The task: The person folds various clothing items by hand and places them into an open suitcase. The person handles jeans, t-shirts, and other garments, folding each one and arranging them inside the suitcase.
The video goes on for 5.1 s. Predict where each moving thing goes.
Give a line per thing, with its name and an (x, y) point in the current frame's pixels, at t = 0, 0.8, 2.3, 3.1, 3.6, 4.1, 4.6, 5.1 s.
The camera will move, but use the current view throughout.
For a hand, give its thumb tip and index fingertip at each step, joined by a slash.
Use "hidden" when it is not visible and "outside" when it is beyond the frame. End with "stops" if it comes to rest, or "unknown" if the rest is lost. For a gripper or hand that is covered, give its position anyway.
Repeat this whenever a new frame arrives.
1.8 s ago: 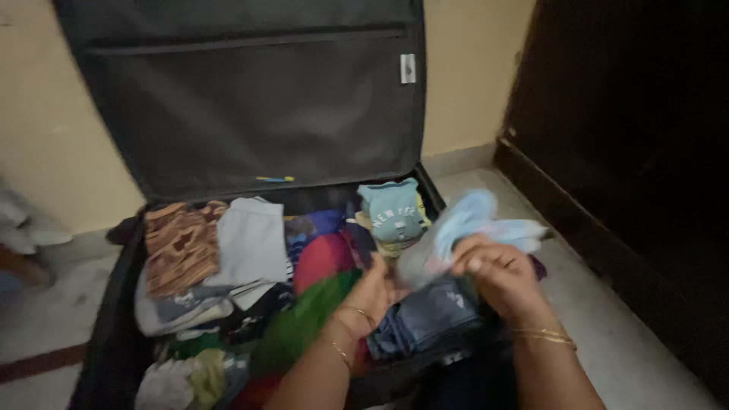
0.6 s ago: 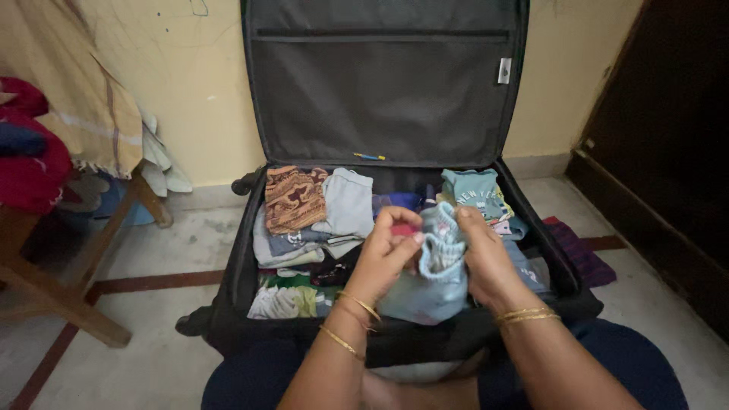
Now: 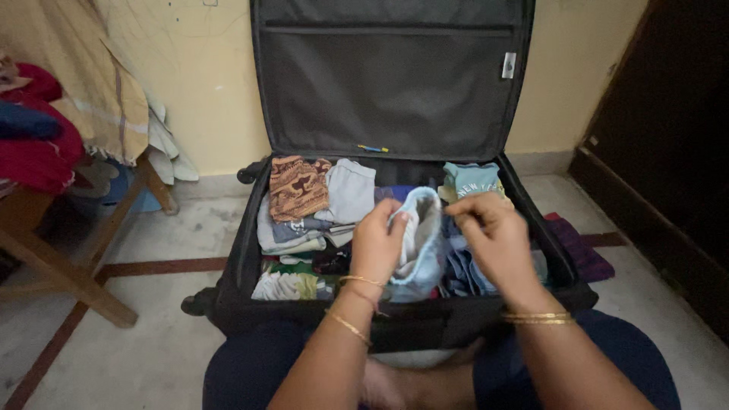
light blue baby pants with white lining: (417, 248) (448, 228) (459, 250) (405, 221) (407, 227) (441, 228) (450, 231) (461, 233)
left hand: (405, 212)/(399, 211) (436, 222)/(422, 224) (468, 270)/(463, 274) (309, 197)/(326, 194) (423, 180)/(418, 169) (429, 210)/(417, 203) (427, 206)/(418, 211) (460, 249)/(461, 264)
right hand: (463, 222)/(456, 215) (413, 194)/(399, 189) (417, 196)/(400, 186) (529, 190)/(515, 190) (403, 210)/(394, 214) (394, 194)/(384, 194) (402, 185)/(391, 182) (406, 182)/(394, 179)

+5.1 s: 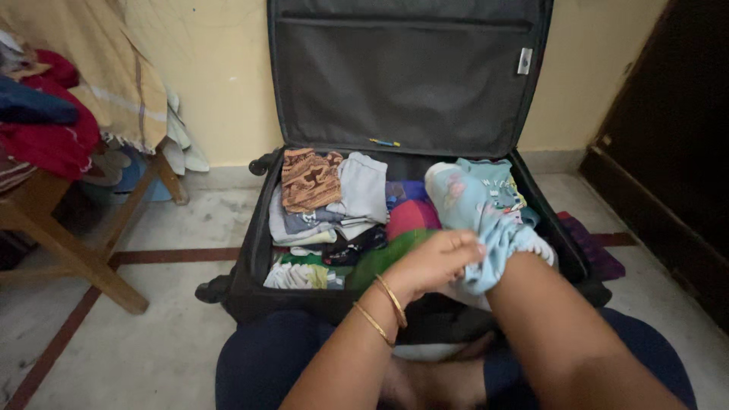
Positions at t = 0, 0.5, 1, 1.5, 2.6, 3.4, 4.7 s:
light blue baby pants with white lining: (481, 228) (474, 224) (434, 239) (411, 198) (412, 201) (429, 249) (347, 170)
left hand: (480, 244)/(481, 259) (456, 261)/(444, 220) (377, 198)/(382, 196) (330, 166)/(338, 164) (389, 147)/(383, 135) (366, 225)/(422, 249) (308, 186)/(305, 183)
right hand: (427, 176)/(413, 173) (428, 183)/(414, 177) (418, 220)/(402, 216) (553, 149)/(565, 134) (446, 132)/(449, 130) (425, 194)/(429, 163) (345, 180)/(349, 169)

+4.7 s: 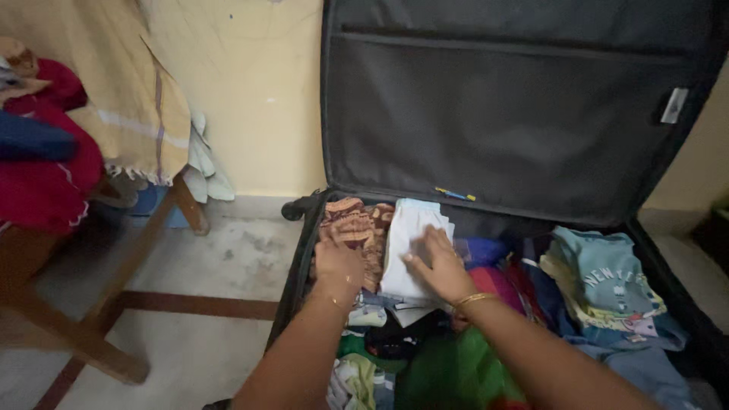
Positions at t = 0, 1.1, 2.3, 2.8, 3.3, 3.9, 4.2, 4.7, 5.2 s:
light blue baby pants with white lining: (410, 243) (407, 247) (417, 258) stops
purple and red striped pants: outside outside outside outside outside (544, 384) (586, 390) outside (615, 358)
left hand: (357, 260)/(352, 252) (378, 248)/(367, 230) outside/(657, 384) outside/(652, 385) (647, 321)/(688, 333) (577, 371)/(558, 306) (558, 332)/(548, 299) (565, 318)/(543, 303) outside
right hand: (407, 259)/(413, 241) (379, 264)/(383, 236) outside outside outside (574, 360)/(575, 322) (622, 345)/(617, 328) (597, 367)/(561, 348) (528, 290)/(502, 286)

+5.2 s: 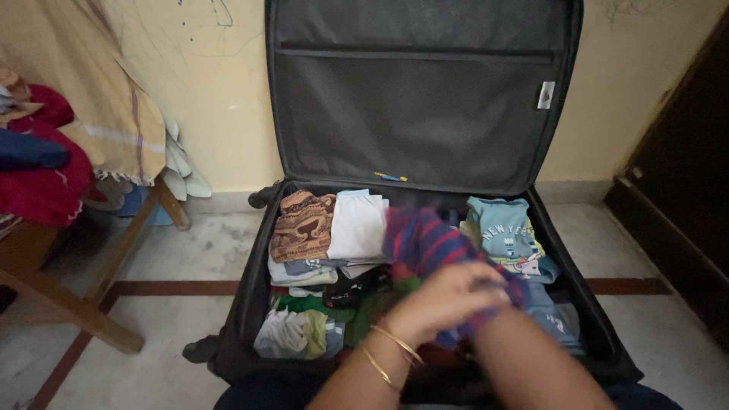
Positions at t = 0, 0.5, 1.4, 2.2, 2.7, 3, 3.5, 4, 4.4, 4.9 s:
purple and red striped pants: (447, 253) (454, 268) (427, 270) (431, 275) (458, 240) (470, 247) (478, 264) (496, 255) (480, 248) (463, 251)
left hand: (500, 285)/(501, 278) (470, 266)/(457, 280) (352, 232)/(357, 237) (452, 223)/(452, 211) (453, 227)/(454, 224) (487, 289)/(479, 280) (466, 261)/(453, 272) (491, 308)/(484, 322) (480, 274)/(441, 249) (453, 277)/(439, 261)
right hand: (421, 230)/(406, 230) (436, 235)/(424, 223) (482, 267)/(472, 247) (420, 246)/(412, 240) (424, 234)/(420, 232) (439, 230)/(438, 229) (435, 228)/(433, 230) (457, 214)/(452, 215) (439, 228)/(433, 225) (437, 232)/(429, 226)

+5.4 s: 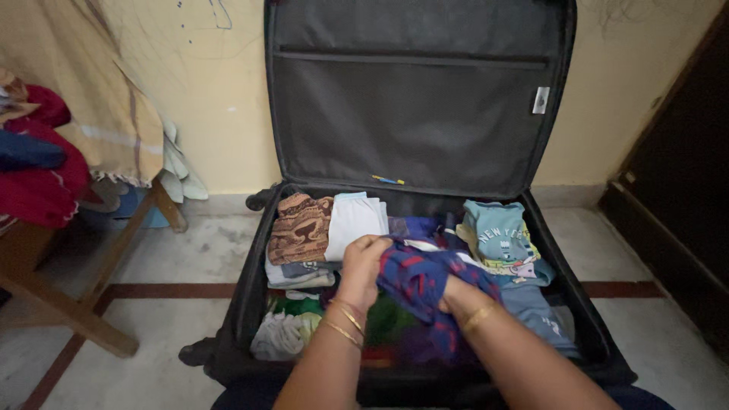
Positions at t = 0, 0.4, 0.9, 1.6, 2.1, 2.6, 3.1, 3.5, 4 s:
purple and red striped pants: (427, 282) (425, 243) (419, 266) (428, 268) (415, 234) (407, 238) (416, 316) (393, 265) (305, 214)
left hand: (388, 238)/(392, 241) (317, 217)/(328, 218) (376, 214)/(371, 217) (382, 243)/(368, 227) (400, 164)/(397, 147) (320, 218)/(360, 231) (359, 262)/(407, 275) (322, 266)/(326, 281) (336, 286)/(332, 291)
right hand: (396, 284)/(383, 280) (513, 229)/(508, 226) (479, 209)/(473, 187) (479, 203)/(488, 186) (441, 152)/(447, 141) (415, 171)/(408, 148) (420, 305)/(403, 271) (386, 237)/(393, 236) (314, 250)/(300, 225)

